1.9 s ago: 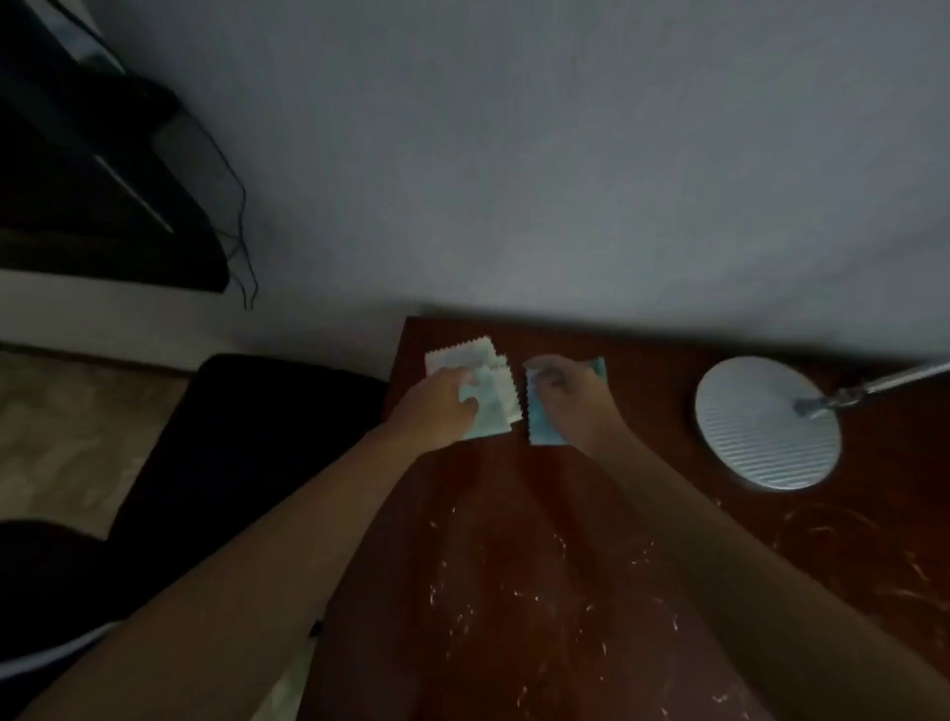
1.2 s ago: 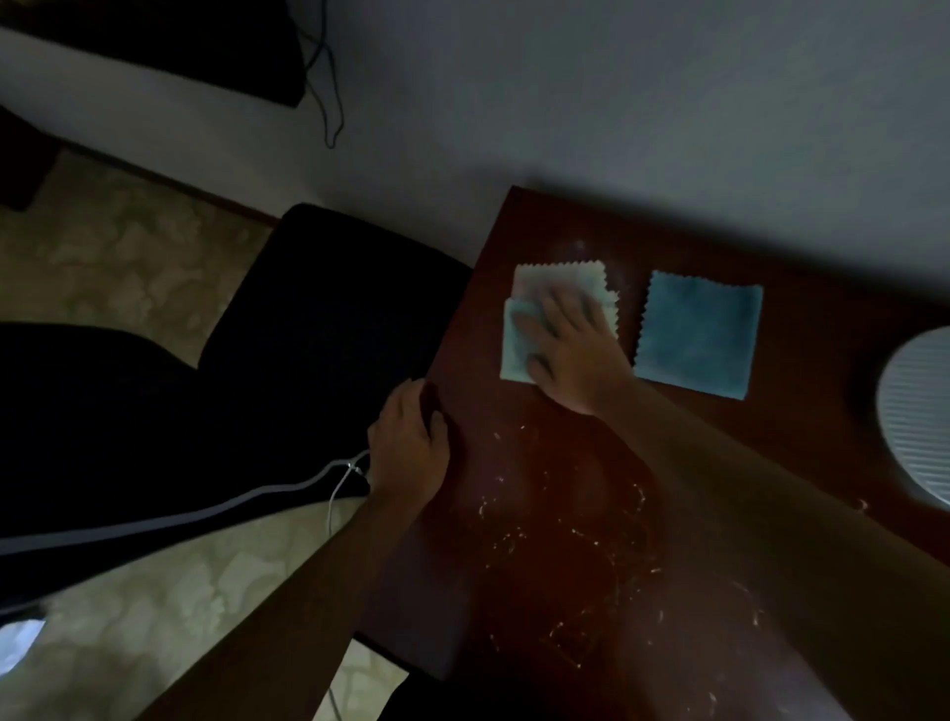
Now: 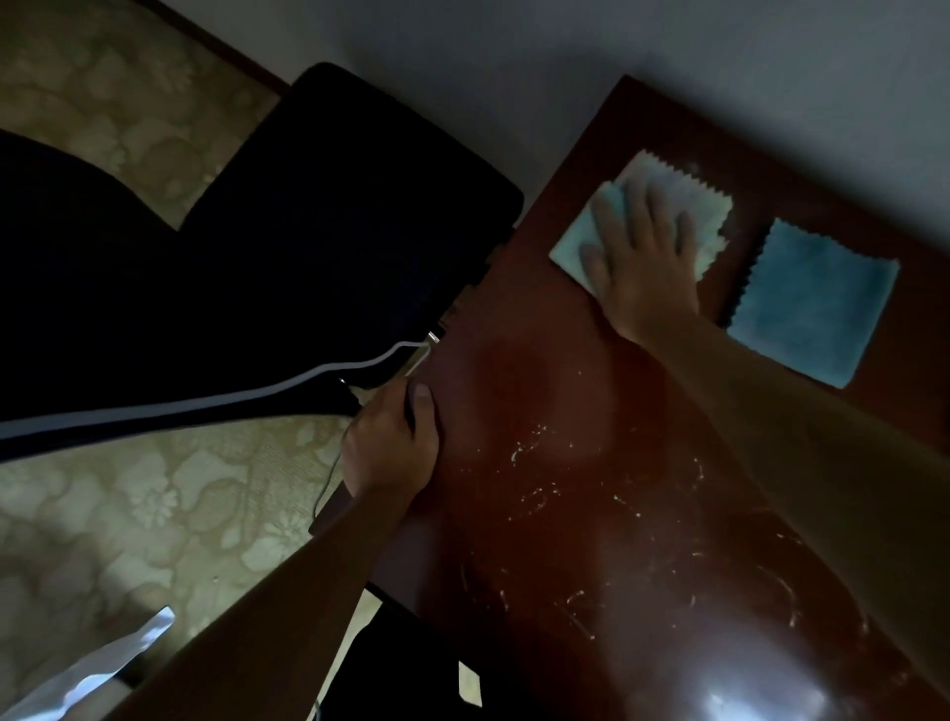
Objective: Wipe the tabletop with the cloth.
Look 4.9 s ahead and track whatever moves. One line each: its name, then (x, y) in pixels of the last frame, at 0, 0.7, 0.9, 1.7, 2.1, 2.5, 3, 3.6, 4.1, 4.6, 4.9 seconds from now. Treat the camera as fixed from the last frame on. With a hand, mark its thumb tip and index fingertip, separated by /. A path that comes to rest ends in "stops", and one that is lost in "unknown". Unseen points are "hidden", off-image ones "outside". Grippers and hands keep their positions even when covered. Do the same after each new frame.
pale green cloth with zigzag edges: (643, 238) (577, 313) (663, 209) (544, 331) (551, 298) (521, 404) (558, 433) (610, 417) (570, 436) (524, 419) (423, 546)
left hand: (420, 388)/(413, 392) (423, 388)/(414, 392) (423, 388)/(413, 391) (418, 390)/(413, 391) (379, 433)/(387, 429) (385, 461)/(369, 452) (397, 456)/(385, 408) (381, 454)/(371, 413) (378, 452)/(372, 446) (378, 433)/(380, 436) (378, 432)/(383, 430)
right hand: (593, 245)/(610, 195) (529, 335)/(532, 287) (610, 221)/(621, 176) (495, 349)/(504, 295) (499, 306)/(517, 254) (469, 419)/(487, 359) (509, 431)/(535, 373) (558, 416)/(583, 360) (518, 438)/(539, 380) (472, 417)/(501, 365) (375, 567)/(383, 505)

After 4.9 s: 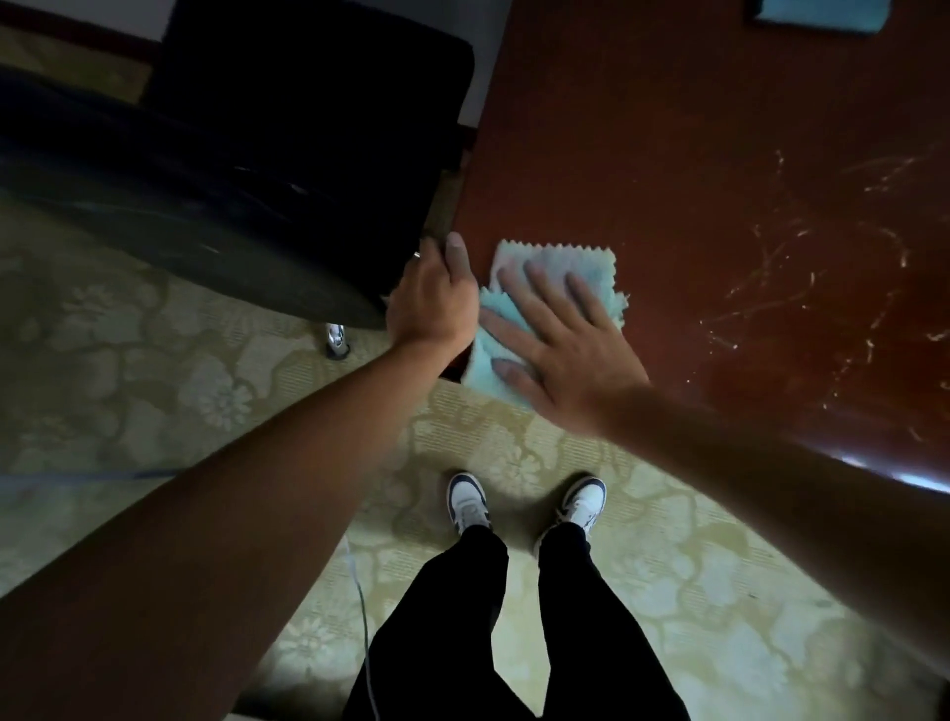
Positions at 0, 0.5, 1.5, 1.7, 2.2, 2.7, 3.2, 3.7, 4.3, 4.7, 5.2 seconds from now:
pale green cloth with zigzag edges: (545, 320) (556, 296) (737, 258) (771, 128) (764, 162) (741, 235) (781, 197) (810, 187) (900, 127) (883, 126) outside
left hand: (451, 235)/(445, 255) (454, 240)/(442, 238) (622, 234)/(601, 188) (615, 234)/(603, 187) (606, 233)/(604, 187) (613, 239)/(607, 189) (617, 239)/(605, 190) (617, 236)/(603, 192) (776, 219)/(762, 172) (771, 210)/(747, 173) (769, 212)/(738, 181)
right hand: (503, 360)/(486, 303) (519, 321)/(501, 265) (696, 276)/(678, 223) (730, 135)/(732, 82) (713, 174)/(719, 119) (687, 246)/(690, 190) (731, 196)/(740, 144) (766, 184)/(774, 134) (857, 127)/(869, 71) (845, 133)/(833, 83) (929, 108)/(924, 61)

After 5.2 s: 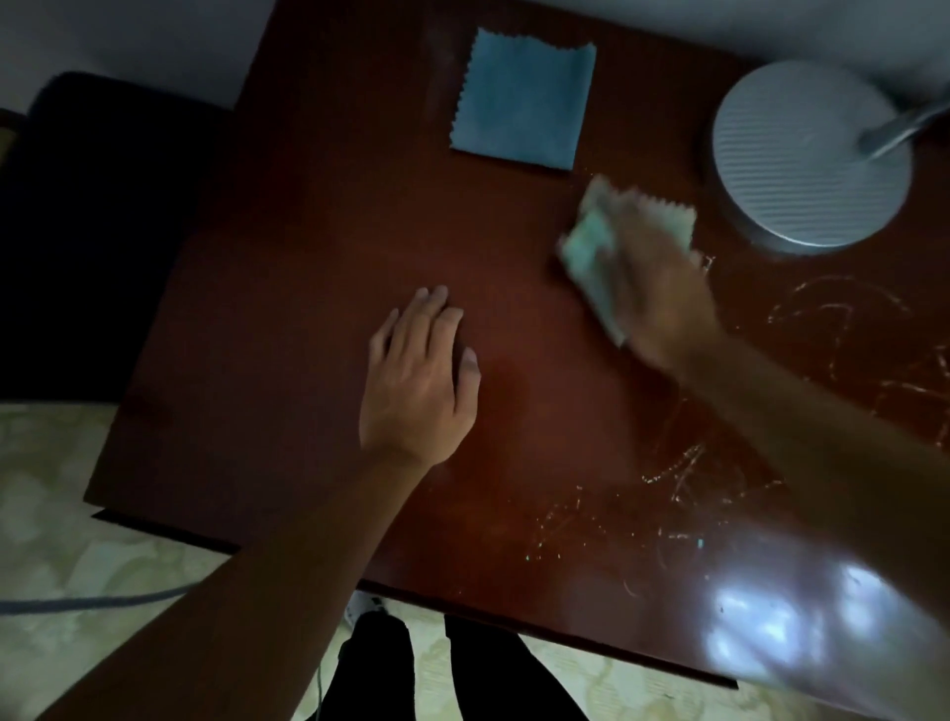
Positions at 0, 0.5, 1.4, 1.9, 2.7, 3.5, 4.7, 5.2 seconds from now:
pale green cloth with zigzag edges: (629, 256) (623, 277) (541, 161) (550, 383) (536, 260) (474, 404) (512, 322) (696, 226)
folded blue cloth: (524, 100) (524, 100) (515, 62) stops
left hand: (463, 348)/(448, 311) (466, 348)/(450, 312) (455, 342)/(448, 311) (448, 336)/(436, 318) (379, 391)/(378, 346) (377, 394)/(387, 350) (396, 389)/(386, 350) (518, 364)/(497, 321)
right hand: (601, 252)/(603, 204) (607, 273)/(606, 224) (511, 136)/(509, 135) (524, 400)/(504, 352) (493, 288)/(489, 231) (426, 431)/(442, 367) (471, 344)/(494, 293) (689, 238)/(690, 200)

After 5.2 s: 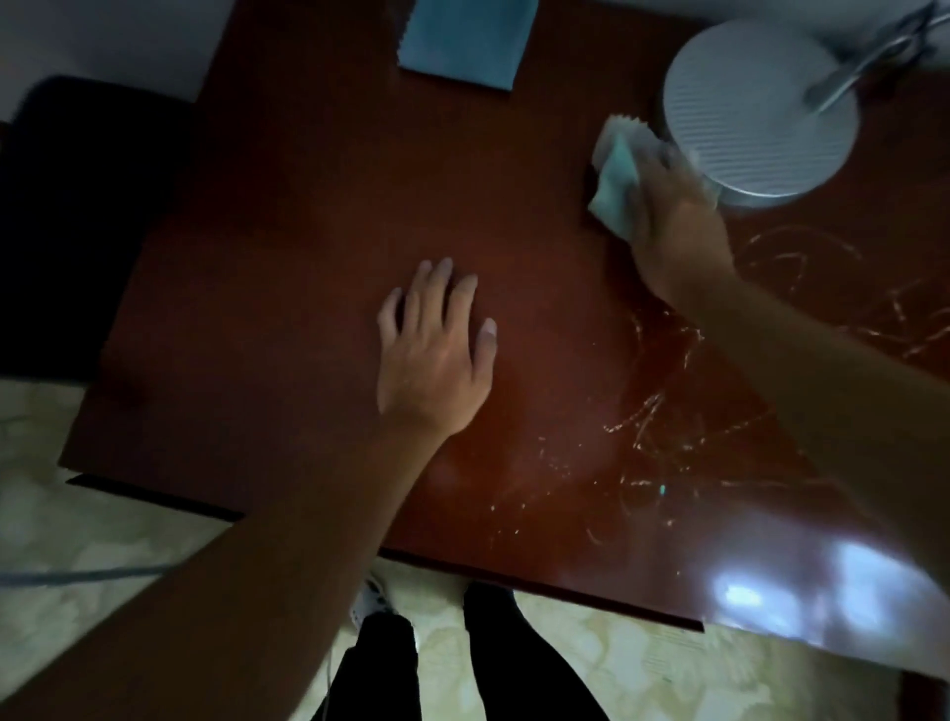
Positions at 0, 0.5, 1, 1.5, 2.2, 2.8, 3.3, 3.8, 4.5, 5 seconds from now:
pale green cloth with zigzag edges: (647, 181) (626, 224) (661, 262) (700, 245) (650, 184) (642, 165) (571, 264) (573, 151) (556, 248) (608, 328)
left hand: (478, 320)/(458, 281) (477, 314)/(454, 277) (474, 314)/(452, 278) (476, 315)/(453, 280) (474, 314)/(452, 279) (474, 316)/(452, 281) (472, 314)/(451, 280) (469, 312)/(453, 278) (468, 317)/(455, 279) (468, 405)/(482, 354)
right hand: (639, 192)/(641, 157) (596, 252)/(608, 196) (628, 298)/(628, 248) (665, 265)/(678, 217) (630, 191)/(646, 149) (624, 174)/(621, 136) (548, 290)/(537, 238) (545, 174)/(549, 131) (512, 266)/(524, 213) (564, 332)/(597, 279)

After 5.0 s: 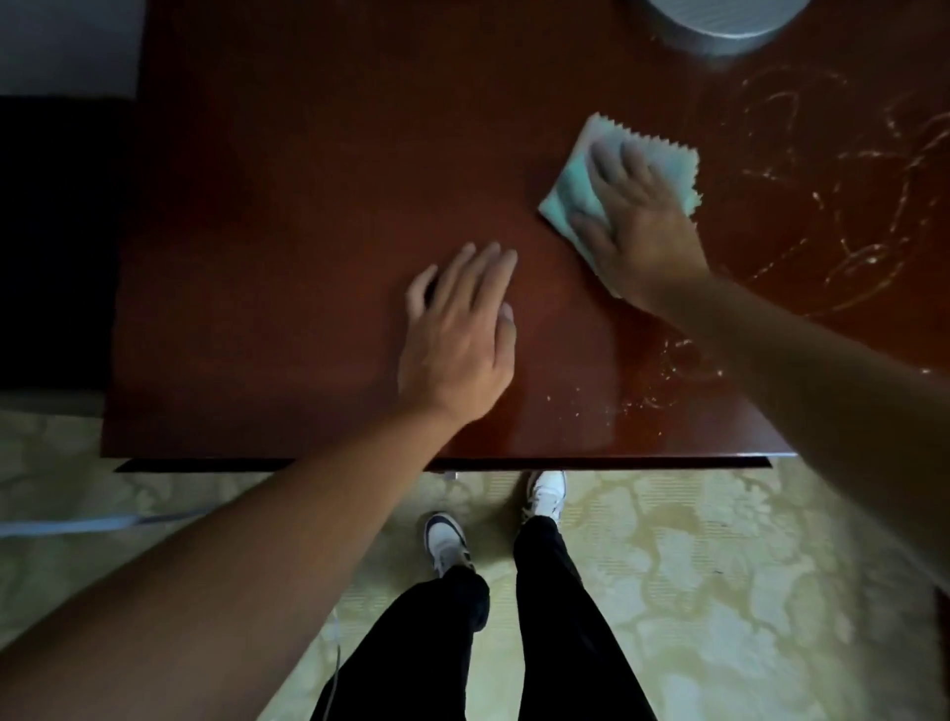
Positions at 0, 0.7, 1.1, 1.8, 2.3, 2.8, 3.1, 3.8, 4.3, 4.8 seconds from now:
pale green cloth with zigzag edges: (622, 198) (571, 369) (598, 261) (565, 358) (692, 111) (712, 101) (700, 305) (739, 192) (757, 263) (775, 321)
left hand: (503, 302)/(504, 250) (505, 300)/(500, 261) (508, 300)/(502, 260) (498, 299)/(494, 267) (569, 264)/(559, 224) (583, 259)/(568, 217) (582, 256)/(568, 215) (585, 259)/(570, 220) (543, 266)/(536, 223) (475, 339)/(467, 293)
right hand: (579, 211)/(601, 152) (524, 401)/(518, 352) (555, 282)/(567, 226) (516, 394)/(515, 335) (656, 128)/(658, 74) (674, 130)/(673, 79) (672, 356)/(644, 296) (699, 217)/(703, 159) (718, 275)/(730, 222) (731, 326)/(758, 279)

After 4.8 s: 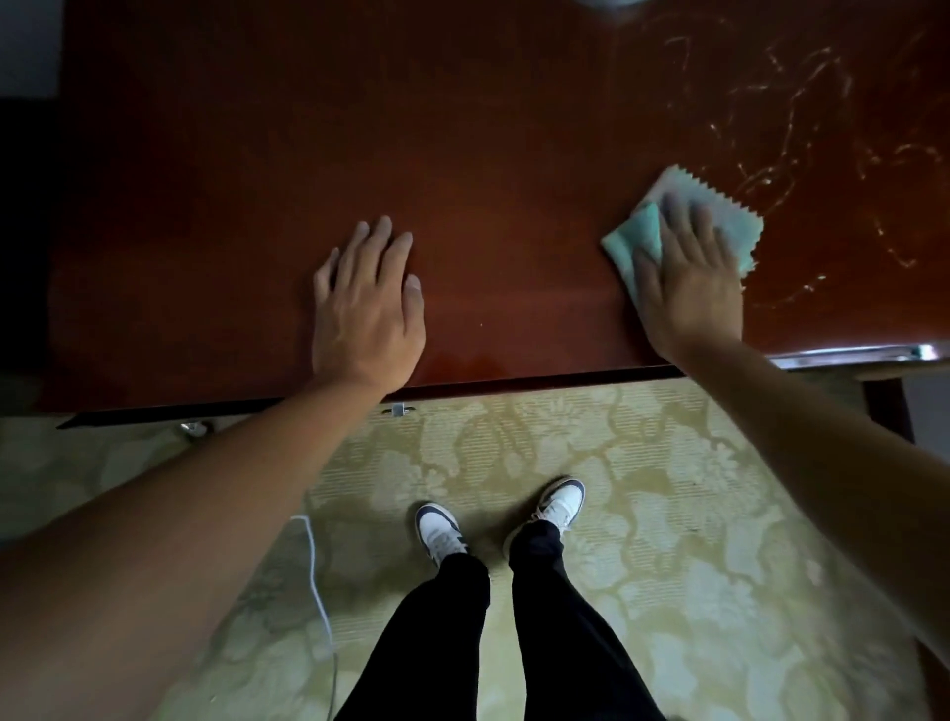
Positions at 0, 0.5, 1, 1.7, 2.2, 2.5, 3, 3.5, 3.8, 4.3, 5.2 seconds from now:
pale green cloth with zigzag edges: (683, 241) (596, 198) (556, 184) (577, 162) (582, 239) (565, 319) (859, 263) (811, 259) (789, 160) (782, 96) (732, 309)
left hand: (407, 276)/(399, 236) (409, 272)/(398, 236) (407, 264)/(395, 233) (418, 280)/(398, 240) (419, 281)/(399, 242) (413, 276)/(399, 240) (669, 240)/(657, 202) (670, 232)/(652, 195) (665, 230)/(651, 194) (666, 227)/(646, 195) (663, 224)/(642, 192)
right hand: (644, 249)/(666, 206) (551, 207)/(576, 167) (519, 190)/(539, 143) (541, 171)/(557, 132) (544, 255)/(555, 208) (525, 352)/(525, 305) (825, 281)/(839, 228) (774, 276)/(774, 234) (747, 187)/(753, 139) (746, 111)/(750, 64) (695, 348)/(683, 292)

